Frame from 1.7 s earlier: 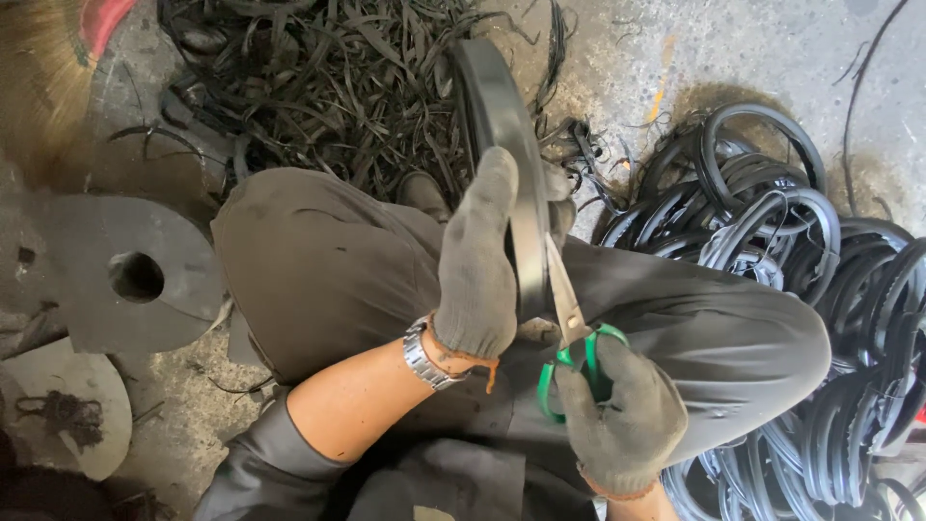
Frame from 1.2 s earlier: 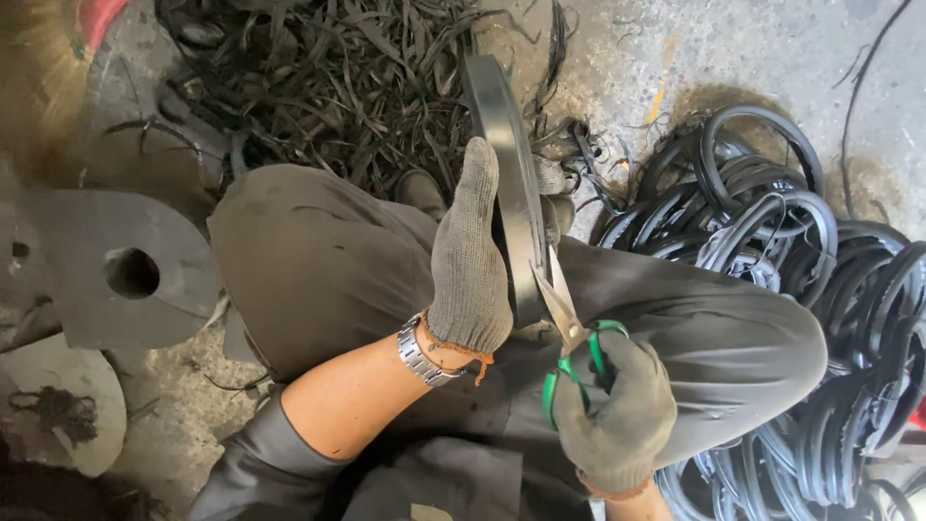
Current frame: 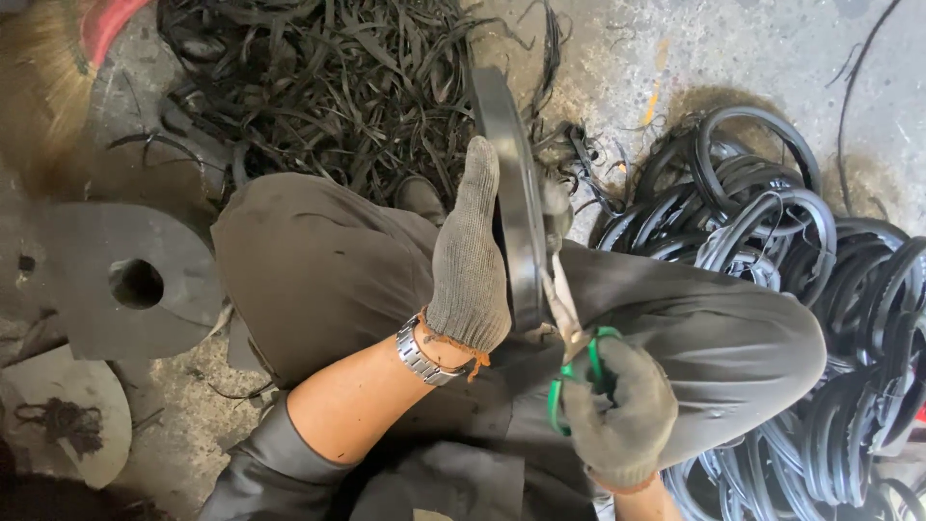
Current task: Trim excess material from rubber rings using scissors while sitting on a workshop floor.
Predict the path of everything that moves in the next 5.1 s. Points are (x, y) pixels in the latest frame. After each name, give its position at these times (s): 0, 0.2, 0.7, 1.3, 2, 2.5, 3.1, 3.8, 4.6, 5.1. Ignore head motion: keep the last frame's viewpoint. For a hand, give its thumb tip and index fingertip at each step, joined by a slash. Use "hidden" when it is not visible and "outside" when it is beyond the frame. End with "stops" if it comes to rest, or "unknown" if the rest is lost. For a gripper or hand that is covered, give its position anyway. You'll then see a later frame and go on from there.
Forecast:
green-handled scissors: (574, 342) (565, 341) (555, 333) (565, 343) (559, 352) (558, 352) (555, 346) (594, 346) (559, 354) (560, 347)
black rubber ring: (511, 200) (501, 182) (486, 190) (494, 186) (488, 187) (485, 196) (479, 181) (507, 199) (484, 197) (477, 183)
left hand: (481, 149)/(525, 170) (469, 146)/(522, 172) (449, 153)/(500, 169) (466, 142)/(517, 164) (444, 143)/(500, 162) (442, 148)/(498, 164) (447, 154)/(505, 167) (472, 148)/(522, 179) (434, 136)/(502, 159) (446, 148)/(491, 153)
right hand: (575, 368)/(600, 343) (558, 375)/(591, 348) (542, 366)/(588, 339) (571, 368)/(595, 344) (548, 381)/(589, 356) (547, 379)/(586, 358) (543, 380)/(582, 357) (593, 372)/(614, 352) (552, 384)/(585, 362) (549, 378)/(586, 357)

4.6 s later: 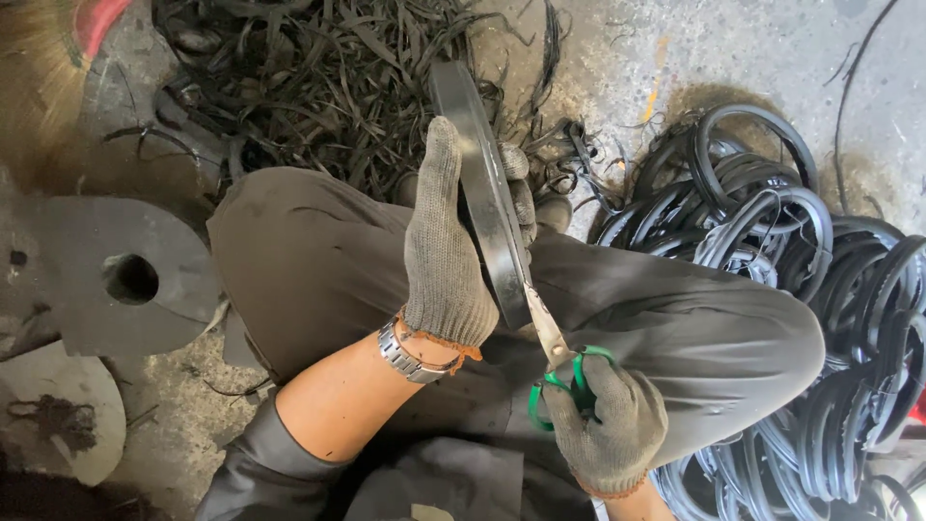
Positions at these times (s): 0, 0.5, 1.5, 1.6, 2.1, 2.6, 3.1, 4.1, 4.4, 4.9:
green-handled scissors: (558, 353) (559, 346) (638, 272) (629, 292) (561, 345) (556, 339) (555, 338) (591, 345) (569, 367) (562, 351)
black rubber ring: (483, 195) (476, 180) (528, 203) (532, 210) (481, 175) (480, 176) (481, 175) (513, 211) (492, 181) (491, 188)
left hand: (433, 133)/(501, 156) (445, 145)/(491, 151) (513, 166)/(560, 154) (520, 168)/(555, 177) (444, 133)/(501, 156) (445, 145)/(497, 158) (451, 154)/(485, 140) (485, 144)/(531, 159) (460, 132)/(516, 183) (468, 143)/(510, 176)
right hand: (551, 384)/(585, 361) (549, 378)/(585, 357) (634, 306)/(643, 293) (626, 326)/(638, 313) (555, 373)/(584, 354) (544, 369)/(582, 346) (545, 374)/(583, 353) (590, 376)/(615, 352) (569, 398)/(597, 371) (552, 382)/(587, 360)

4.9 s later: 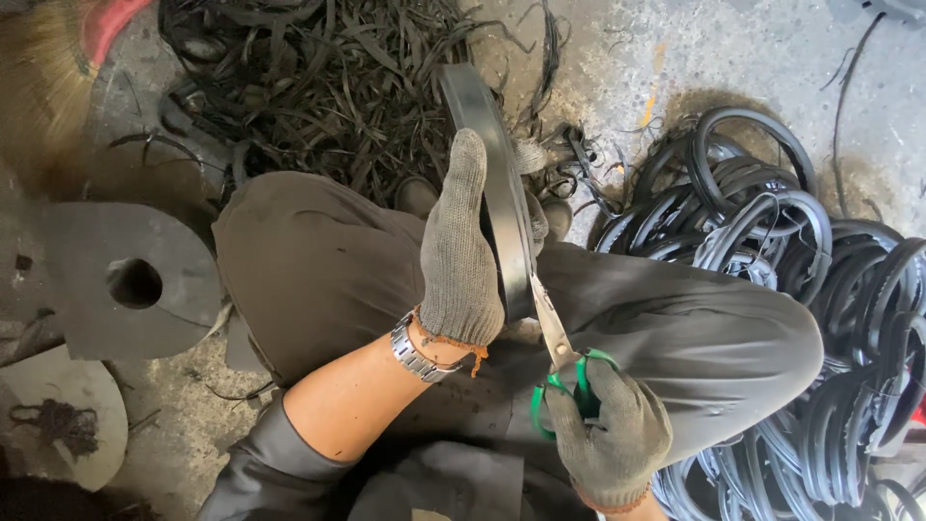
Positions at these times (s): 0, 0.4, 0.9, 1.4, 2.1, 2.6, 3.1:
green-handled scissors: (563, 355) (574, 339) (568, 339) (566, 332) (569, 350) (564, 344) (564, 339)
black rubber ring: (493, 191) (517, 195) (511, 191) (506, 194) (502, 184) stops
left hand: (471, 147)/(512, 180) (505, 167)/(558, 185) (485, 154)/(528, 176) (481, 167)/(523, 183) (468, 140)/(520, 168) (470, 145)/(518, 171) (481, 151)/(531, 175)
right hand: (553, 385)/(588, 363) (562, 371)/(591, 355) (561, 372)/(597, 344) (557, 361)/(592, 339) (562, 382)/(592, 358) (554, 376)/(588, 358) (553, 374)/(592, 353)

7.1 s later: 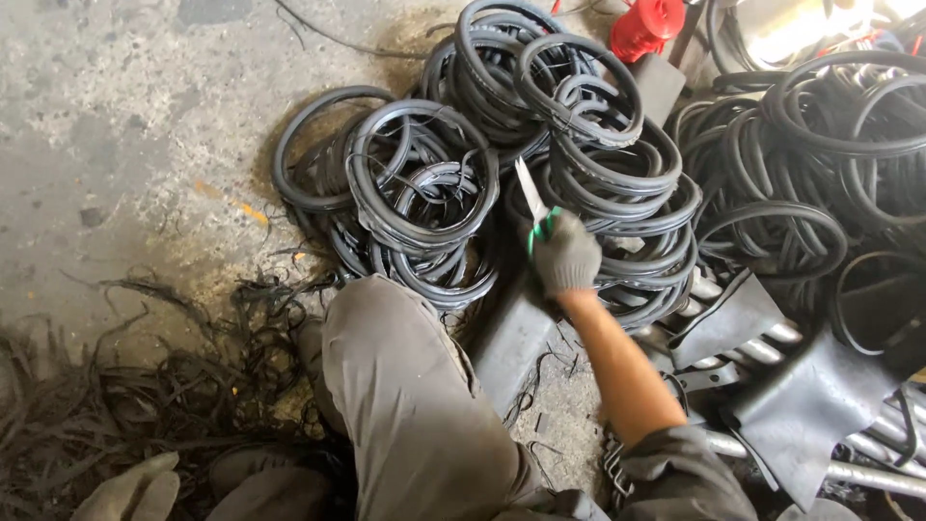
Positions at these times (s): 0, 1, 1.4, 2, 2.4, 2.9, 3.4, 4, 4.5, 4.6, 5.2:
green-handled scissors: (540, 214) (330, 198) (284, 162) outside (10, 352) (21, 419) outside outside outside outside outside
black rubber ring: (424, 174) (384, 167) (323, 193) outside outside outside outside outside (58, 430) (52, 442) outside
right hand: (532, 220)/(550, 227) (331, 224)/(361, 212) (263, 215)/(272, 185) outside (44, 392)/(38, 351) (60, 462)/(21, 412) outside (5, 373)/(12, 280) outside/(12, 294) outside/(22, 297) outside

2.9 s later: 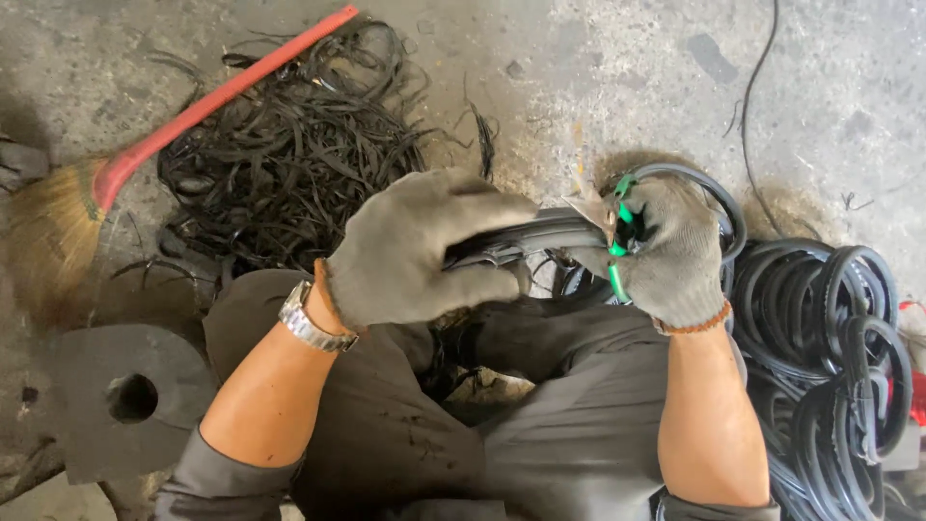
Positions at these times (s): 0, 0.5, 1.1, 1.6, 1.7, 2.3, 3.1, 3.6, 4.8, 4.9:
green-handled scissors: (611, 220) (663, 200) (799, 188) (777, 186) (773, 187) (569, 254) (875, 181) (907, 231) (897, 209) (892, 219)
black rubber ring: (528, 239) (556, 240) (573, 239) (607, 242) (606, 246) (530, 243) (635, 216) (759, 143) (754, 115) (762, 146)
thin black rubber strip: hidden hidden hidden hidden hidden hidden (295, 185) (148, 212) (286, 184) (292, 184)
left hand: (514, 282)/(527, 214) (469, 187)/(469, 197) (375, 165)/(377, 182) (524, 269)/(522, 201) (518, 252)/(521, 194) (518, 254)/(527, 242) (66, 123)/(107, 157) (168, 223)/(172, 219) (204, 71)/(256, 106) (174, 74)/(214, 99)
right hand: (570, 248)/(624, 222) (612, 227)/(648, 203) (703, 225)/(746, 192) (708, 222)/(724, 191) (706, 226)/(720, 195) (518, 283)/(545, 244) (864, 183)/(830, 178) outside/(886, 255) (924, 199)/(887, 224) (920, 210)/(881, 228)

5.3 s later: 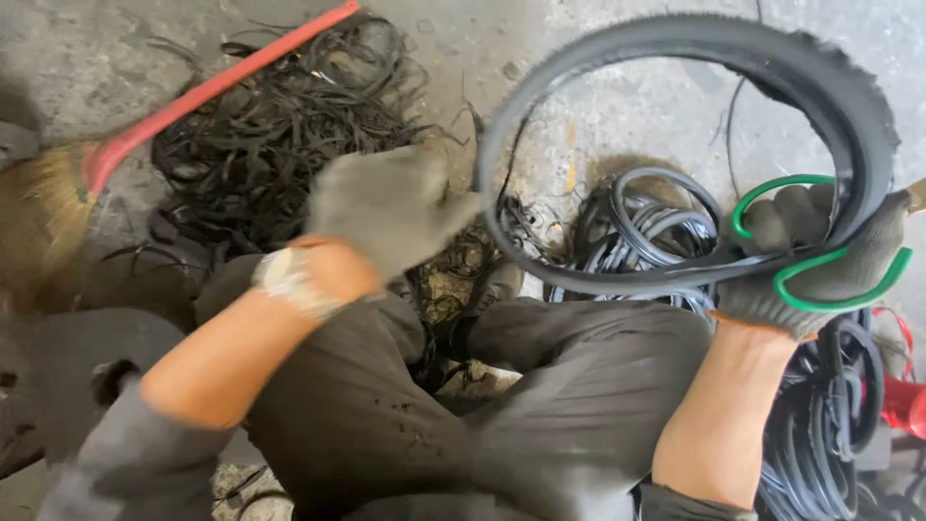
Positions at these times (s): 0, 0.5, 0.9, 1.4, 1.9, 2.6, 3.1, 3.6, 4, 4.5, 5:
green-handled scissors: (875, 217) (854, 220) (659, 200) (629, 172) (647, 221) (715, 155) (922, 219) (873, 214) (867, 216) hidden hidden
black rubber ring: (684, 156) (645, 169) (507, 215) (520, 198) (499, 215) (567, 192) (787, 187) (752, 171) (732, 189) hidden hidden
thin black rubber strip: hidden hidden hidden hidden hidden (516, 313) (390, 255) hidden hidden hidden hidden
left hand: (484, 195)/(408, 214) (508, 128)/(468, 144) (584, 279)/(548, 283) (496, 440)/(477, 419) (535, 164)/(549, 188) (505, 344)/(494, 356) (309, 301)/(298, 299) (511, 221)/(514, 140) (487, 246)/(535, 251) (395, 87)/(418, 105) (230, 168)/(203, 139)
right hand: (908, 209)/(836, 262) (851, 216)/(780, 203) (632, 186)/(605, 200) (607, 169)/(589, 181) (636, 213)/(612, 199) (699, 149)/(683, 196) outside/(919, 180) (886, 235)/(855, 239) outside unknown

